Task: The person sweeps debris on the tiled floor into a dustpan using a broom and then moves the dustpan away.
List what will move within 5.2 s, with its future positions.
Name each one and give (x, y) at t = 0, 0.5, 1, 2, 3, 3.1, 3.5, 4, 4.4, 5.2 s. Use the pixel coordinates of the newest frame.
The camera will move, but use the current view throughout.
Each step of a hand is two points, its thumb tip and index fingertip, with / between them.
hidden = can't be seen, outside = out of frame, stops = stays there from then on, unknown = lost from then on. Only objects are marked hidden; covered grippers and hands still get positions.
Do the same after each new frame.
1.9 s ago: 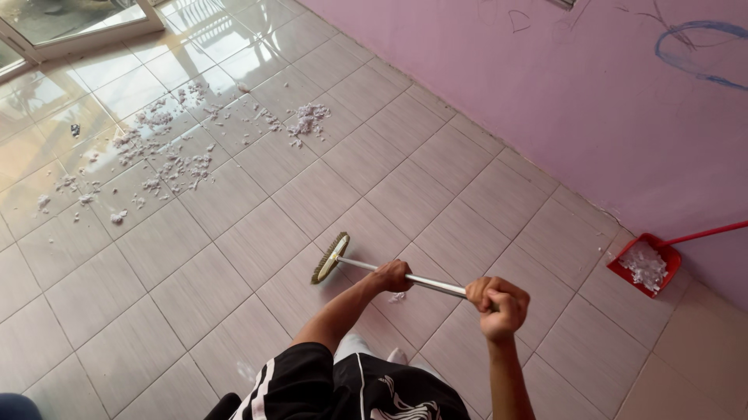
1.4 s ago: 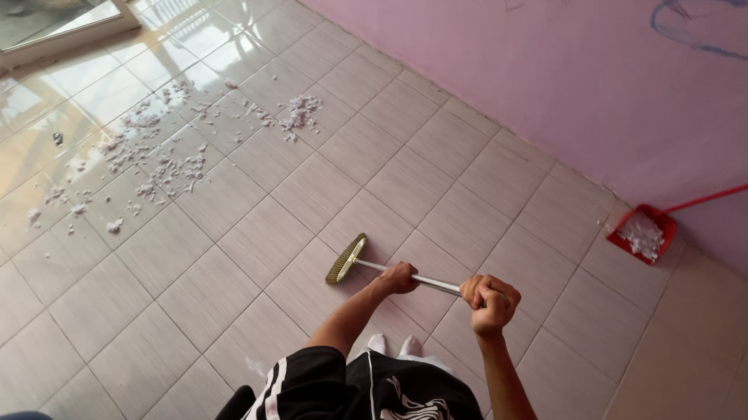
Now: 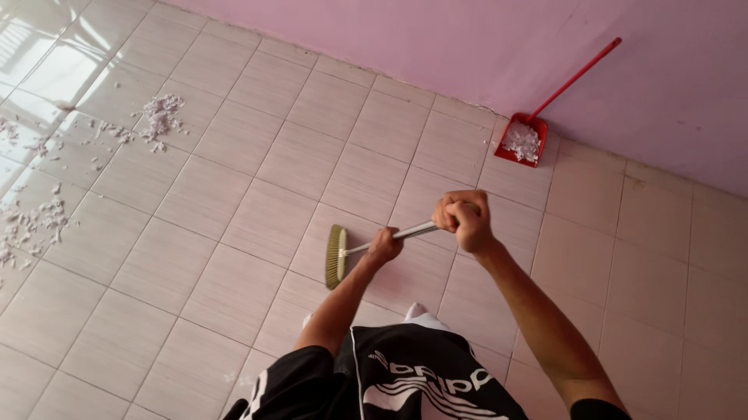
broom with metal handle and olive-green head: (383, 241) (483, 254) (433, 256) (511, 257) (434, 269) (430, 272) (411, 276) (396, 296) (389, 310) (502, 212)
left hand: (405, 231)/(401, 227) (499, 249)/(491, 252) (446, 252)/(438, 256) (518, 254)/(502, 255) (443, 266)/(435, 267) (442, 266)/(435, 268) (422, 269)/(418, 271) (403, 287)/(399, 290) (392, 302)/(391, 304) (503, 203)/(497, 205)
right hand: (451, 209)/(457, 225) (655, 231)/(652, 251) (560, 242)/(564, 253) (684, 234)/(682, 253) (572, 208)/(577, 223) (558, 212)/(560, 226) (494, 234)/(497, 251) (472, 267)/(481, 283) (464, 285)/(476, 298) (608, 141)/(624, 159)

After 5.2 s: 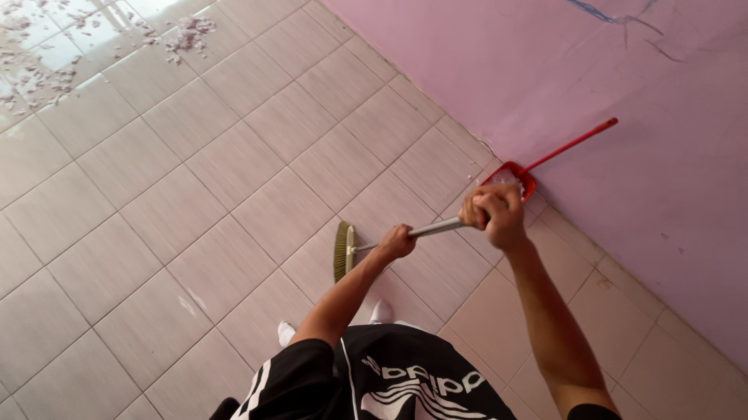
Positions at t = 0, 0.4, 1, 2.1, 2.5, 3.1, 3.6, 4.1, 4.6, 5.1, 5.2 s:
broom with metal handle and olive-green head: (397, 238) (430, 218) (408, 226) (360, 270) (358, 275) (419, 241) (460, 219) (446, 239) (393, 279) stops
left hand: (420, 232)/(416, 232) (446, 219)/(444, 219) (429, 226)/(422, 231) (388, 273)/(376, 275) (381, 276)/(376, 277) (428, 242)/(427, 245) (462, 221)/(464, 222) (451, 236)/(445, 238) (399, 276)/(395, 279) (396, 274)/(394, 275) (401, 273)/(399, 272)
right hand: (480, 198)/(489, 220) (506, 180)/(517, 202) (547, 182)/(540, 195) (463, 243)/(463, 254) (462, 249)/(464, 261) (530, 209)/(531, 222) (562, 194)/(565, 210) (579, 199)/(576, 217) (488, 238)/(491, 252) (473, 250)/(477, 262) (478, 249)/(482, 262)

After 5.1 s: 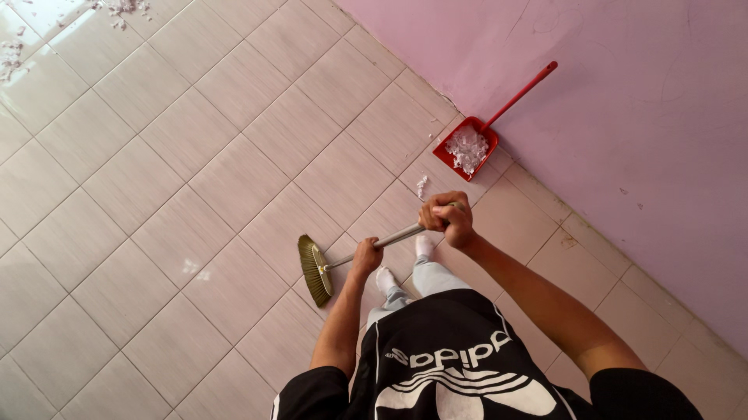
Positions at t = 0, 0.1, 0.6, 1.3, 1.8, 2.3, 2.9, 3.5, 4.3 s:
broom with metal handle and olive-green head: (368, 249) (373, 249) (385, 244) (428, 187) (464, 150) (494, 128) (485, 148) (426, 187) (478, 164)
left hand: (382, 242)/(381, 243) (387, 240)/(386, 240) (396, 234)/(394, 237) (431, 180)/(427, 179) (461, 149)/(455, 152) (488, 129)/(485, 129) (479, 145)/(479, 146) (428, 172)/(421, 175) (471, 154)/(466, 162)
right hand: (439, 210)/(445, 223) (444, 209)/(451, 223) (462, 194)/(468, 208) (534, 115)/(537, 133) (580, 67)/(586, 87) (606, 54)/(617, 73) (663, 40)/(660, 68) (516, 104)/(527, 116) (572, 105)/(591, 120)

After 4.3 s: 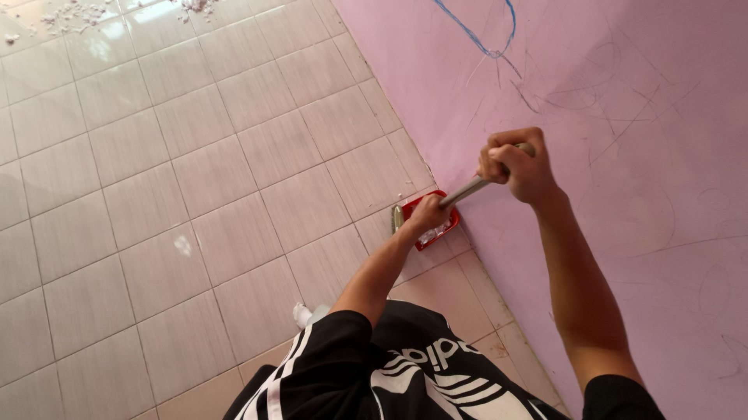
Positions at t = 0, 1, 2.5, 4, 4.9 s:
broom with metal handle and olive-green head: (442, 204) (396, 209) (463, 205) (441, 203) (369, 207)
left hand: (453, 204)/(448, 211) (414, 213)/(409, 211) (471, 211)/(460, 214) (446, 208)/(448, 208) (385, 211)/(388, 211)
right hand: (497, 153)/(513, 171) (466, 189)/(464, 208) (531, 165)/(548, 177) (519, 146)/(526, 163) (468, 151)/(472, 164)

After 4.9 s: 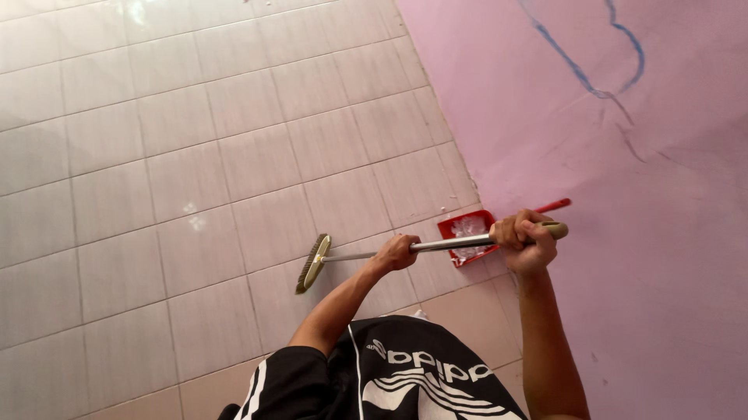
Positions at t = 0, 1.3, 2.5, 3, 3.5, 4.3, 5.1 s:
broom with metal handle and olive-green head: (403, 250) (269, 206) (186, 124) (164, 97) (149, 61) outside outside
left hand: (415, 249)/(417, 249) (294, 211)/(293, 217) (219, 147)/(217, 153) (201, 125)/(199, 130) (191, 91)/(191, 95) (173, 34)/(168, 37) (183, 14)/(180, 12)
right hand: (528, 225)/(529, 238) (324, 129)/(337, 139) (216, 55)/(228, 63) (190, 29)/(199, 38) outside outside outside

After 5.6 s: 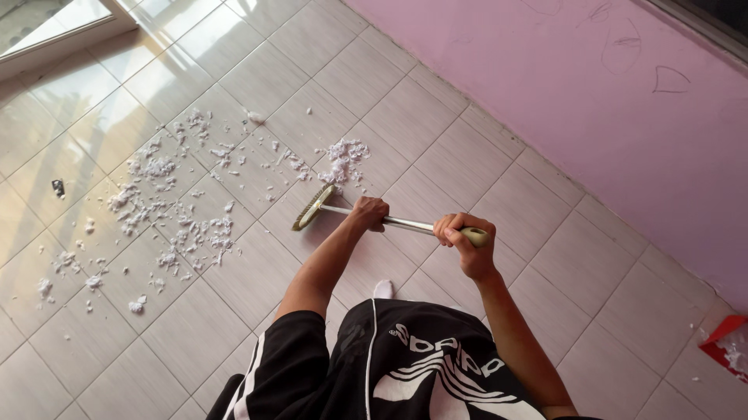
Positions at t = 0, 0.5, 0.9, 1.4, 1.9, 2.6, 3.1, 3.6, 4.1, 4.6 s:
broom with metal handle and olive-green head: (376, 218) (380, 201) (406, 221) (483, 267) (485, 273) (409, 199) (389, 187) (396, 202) (474, 266) (515, 299)
left hand: (378, 227)/(377, 223) (390, 215)/(384, 212) (416, 228)/(409, 227) (486, 264)/(476, 265) (482, 261)/(472, 263) (416, 205)/(409, 204) (394, 199)/(393, 201) (403, 211)/(400, 207) (474, 267)/(471, 260) (503, 296)/(497, 302)
right hand: (449, 230)/(453, 243) (449, 205)/(454, 216) (489, 235)/(495, 249) (618, 313)/(622, 330) (669, 342)/(674, 355) (497, 221)/(500, 233) (450, 196)/(455, 209) (460, 211)/(466, 228) (575, 294)/(581, 314) (689, 376)/(694, 398)

